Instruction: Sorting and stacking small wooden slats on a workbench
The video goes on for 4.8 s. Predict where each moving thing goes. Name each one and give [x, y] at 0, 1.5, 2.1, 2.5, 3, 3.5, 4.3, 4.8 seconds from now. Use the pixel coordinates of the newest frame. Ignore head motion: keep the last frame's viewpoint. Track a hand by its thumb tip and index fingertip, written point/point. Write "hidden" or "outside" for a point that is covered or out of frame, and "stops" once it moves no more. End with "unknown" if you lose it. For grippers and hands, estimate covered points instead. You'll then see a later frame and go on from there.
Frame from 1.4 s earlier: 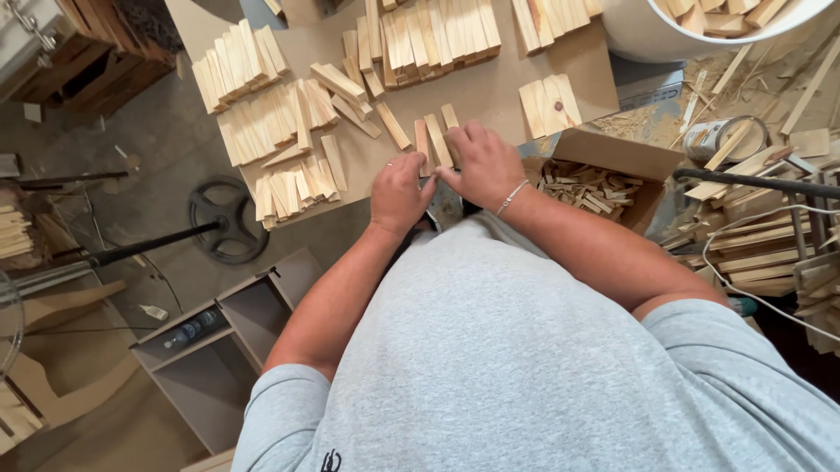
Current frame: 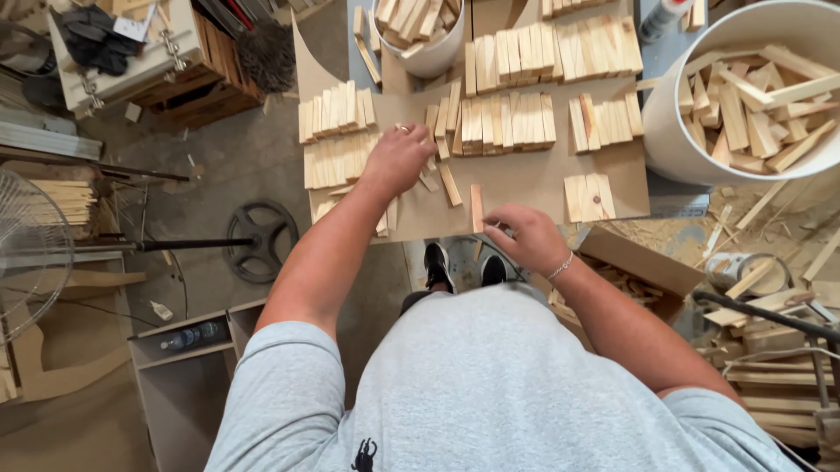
pale wooden wedge slat: hidden [443, 220] [471, 242] [469, 241] [478, 227] [473, 240] [424, 267] [431, 262]
pale wooden slat: hidden [506, 200] [492, 200] [491, 198] [491, 198] [514, 188] [503, 138] [507, 131]
left hand: [426, 156]/[431, 153] [434, 200]/[430, 202] [477, 222]/[472, 220] [474, 220]/[468, 219] [486, 239]/[477, 231] [477, 243]/[470, 235] [427, 257]/[422, 258] [433, 254]/[427, 253]
right hand: [485, 228]/[486, 223] [510, 221]/[524, 218] [496, 237]/[494, 221] [489, 229]/[489, 217] [490, 231]/[490, 220] [519, 213]/[524, 204] [491, 143]/[503, 141] [496, 147]/[499, 130]

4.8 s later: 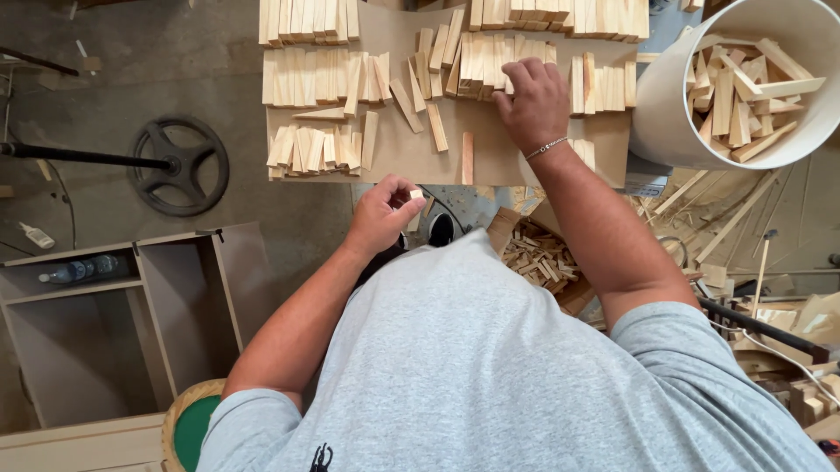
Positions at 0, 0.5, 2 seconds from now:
pale wooden wedge slat: [415, 210] [428, 164] [488, 156]
left hand: [420, 201]/[413, 199] [411, 176]/[403, 168] [471, 194]/[468, 171]
right hand: [496, 94]/[506, 74] [464, 173]/[456, 165] [505, 169]/[497, 165]

